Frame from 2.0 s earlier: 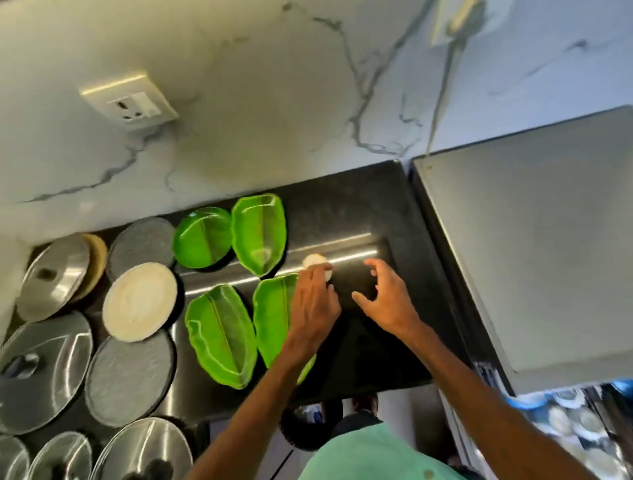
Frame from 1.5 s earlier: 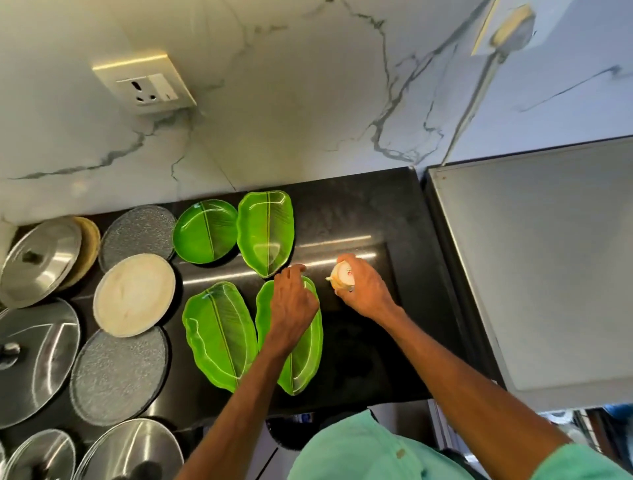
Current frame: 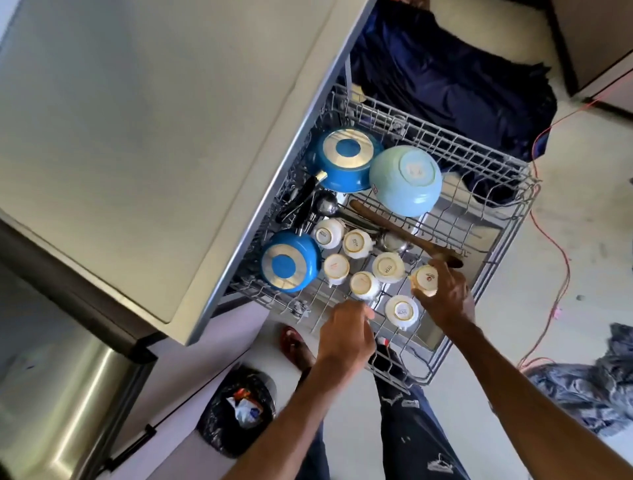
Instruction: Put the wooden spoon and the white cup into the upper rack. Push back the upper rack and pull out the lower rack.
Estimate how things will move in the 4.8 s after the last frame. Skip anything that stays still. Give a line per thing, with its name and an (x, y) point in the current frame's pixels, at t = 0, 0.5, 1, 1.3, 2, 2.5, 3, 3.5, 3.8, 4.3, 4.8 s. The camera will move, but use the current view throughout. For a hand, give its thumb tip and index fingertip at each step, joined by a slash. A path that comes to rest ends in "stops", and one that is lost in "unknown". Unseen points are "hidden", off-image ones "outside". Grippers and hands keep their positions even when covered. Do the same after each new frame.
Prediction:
white cup with orange pattern: (426, 280) (421, 275) (425, 273) (414, 269) (260, 199) stops
upper dishwasher wire rack: (386, 233) (386, 233) (386, 233) (386, 233) (386, 233) (376, 223) (375, 214) (346, 202) (328, 196) (281, 186) (267, 174)
left hand: (365, 319)/(373, 311) (373, 309)/(374, 299) (361, 334)/(365, 321) (374, 350)/(372, 335) (448, 396)/(455, 383) (475, 322)/(482, 326) (478, 308)/(470, 306) (415, 276)/(409, 273) (377, 264)/(380, 254) (297, 228)/(299, 223) (277, 214)/(275, 208)
right hand: (414, 294)/(433, 268) (412, 287)/(424, 262) (410, 287)/(421, 264) (406, 291)/(418, 259) (485, 328)/(489, 313) (480, 272)/(496, 256) (499, 248)/(487, 237) (442, 218)/(435, 205) (412, 202)/(402, 190) (322, 164)/(336, 178) (301, 150)/(311, 152)

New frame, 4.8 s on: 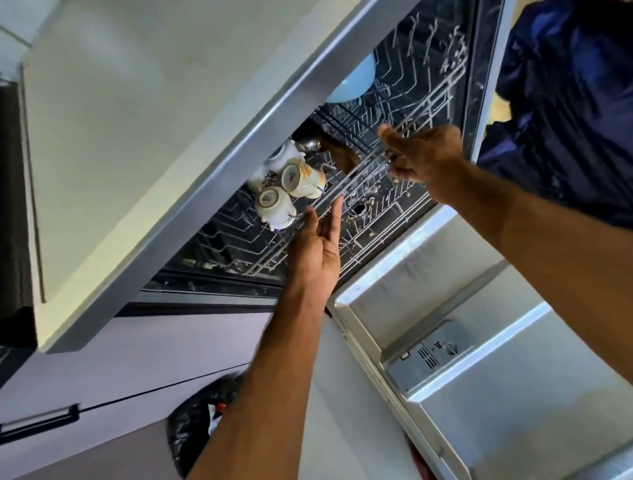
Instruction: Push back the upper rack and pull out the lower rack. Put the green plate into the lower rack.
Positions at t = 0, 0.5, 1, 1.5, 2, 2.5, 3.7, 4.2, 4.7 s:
upper dishwasher wire rack: (331, 163) (292, 224) stops
lower dishwasher wire rack: (381, 213) (381, 213) (373, 214) (389, 227) (431, 267) (476, 312) (450, 308) stops
left hand: (313, 212)/(318, 206) (364, 250)/(363, 252) (357, 250)/(354, 225) unknown
right hand: (380, 129)/(398, 144) (417, 214)/(421, 215) (378, 230)/(365, 202) (426, 263)/(427, 263) (512, 352)/(510, 349) (607, 448)/(593, 440) outside outside outside

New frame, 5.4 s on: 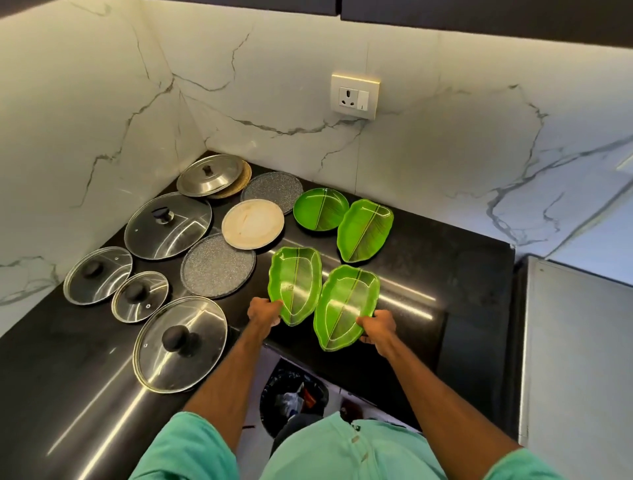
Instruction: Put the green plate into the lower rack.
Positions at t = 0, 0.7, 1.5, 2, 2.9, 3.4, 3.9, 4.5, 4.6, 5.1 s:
green leaf-shaped plate: (346, 307) (413, 410) outside outside outside outside outside outside outside outside
green leaf-shaped plate: (295, 284) (330, 350) outside outside outside outside outside outside outside outside
left hand: (284, 304)/(275, 309) (326, 395)/(330, 383) outside outside outside outside outside outside outside outside
right hand: (357, 324)/(359, 322) (425, 442)/(423, 434) outside outside outside outside outside outside outside outside

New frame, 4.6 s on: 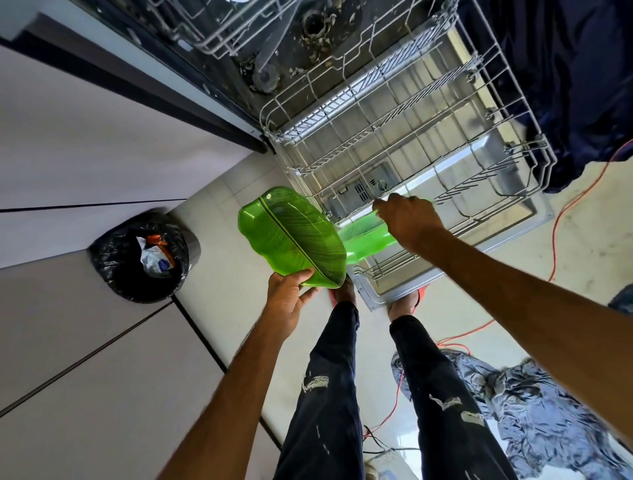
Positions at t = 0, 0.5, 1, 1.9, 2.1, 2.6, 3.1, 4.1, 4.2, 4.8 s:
green leaf-shaped plate: (374, 233) (384, 229) (392, 214) (350, 230) (351, 225) (346, 222) (352, 214) hidden hidden (354, 219)
green leaf-shaped plate: (293, 238) (284, 240) (283, 243) (270, 225) (281, 223) (289, 218) (284, 217) (383, 229) (371, 229) (406, 242)
left hand: (314, 273)/(305, 260) (305, 274)/(297, 264) (305, 279)/(295, 268) (294, 264)/(280, 247) (304, 261)/(296, 245) (311, 256)/(304, 240) (307, 253)/(296, 239) (377, 240)/(373, 242) (366, 242)/(362, 244) (393, 258)/(375, 234)
right hand: (397, 225)/(386, 215) (392, 223)/(409, 208) (391, 216)/(394, 211) (340, 249)/(332, 224) (337, 236)/(331, 211) (347, 239)/(339, 212) (353, 224)/(349, 200) (401, 249)/(397, 237) (394, 237)/(401, 225) (410, 233)/(413, 231)

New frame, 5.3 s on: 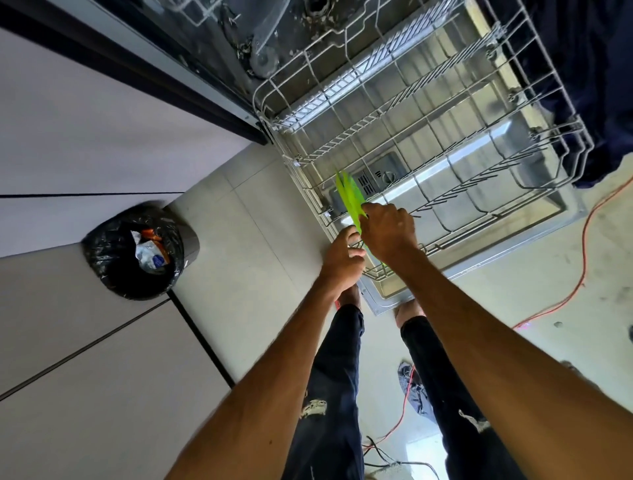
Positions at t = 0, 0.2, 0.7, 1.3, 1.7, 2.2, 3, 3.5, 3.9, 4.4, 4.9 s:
green leaf-shaped plate: (358, 206) (361, 201) (368, 209) (368, 206) (371, 207) stops
left hand: (356, 266)/(359, 233) (356, 263)/(358, 227) (358, 251)/(359, 228) (362, 250)/(360, 230) (358, 261)/(357, 240) (254, 353)/(258, 361) outside outside outside outside outside
right hand: (362, 214)/(366, 208) (360, 206)/(369, 200) (388, 256)/(386, 251) (398, 245)/(403, 238) (393, 247)/(394, 240) (405, 341)/(387, 336) unknown

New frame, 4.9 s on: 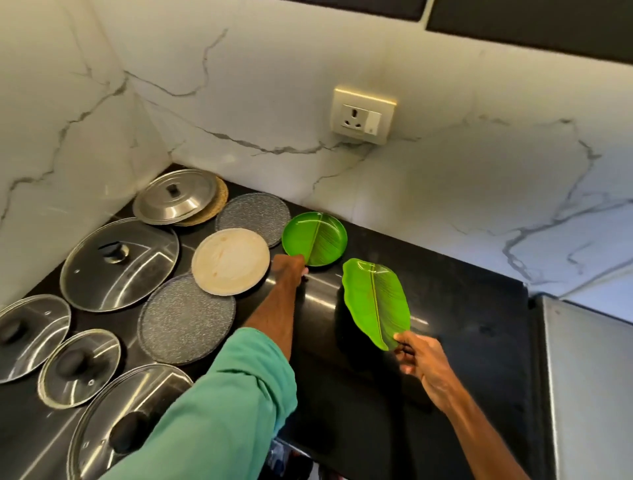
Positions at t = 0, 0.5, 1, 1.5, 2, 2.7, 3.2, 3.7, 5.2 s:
green leaf-shaped plate: (376, 302) (423, 370) outside outside outside outside outside outside outside
round green plate: (315, 239) (340, 312) (443, 471) outside outside outside outside outside outside
left hand: (303, 261)/(298, 264) (331, 355)/(335, 357) outside outside outside outside outside outside outside
right hand: (395, 338)/(395, 342) (457, 441)/(453, 450) outside outside outside outside outside outside outside

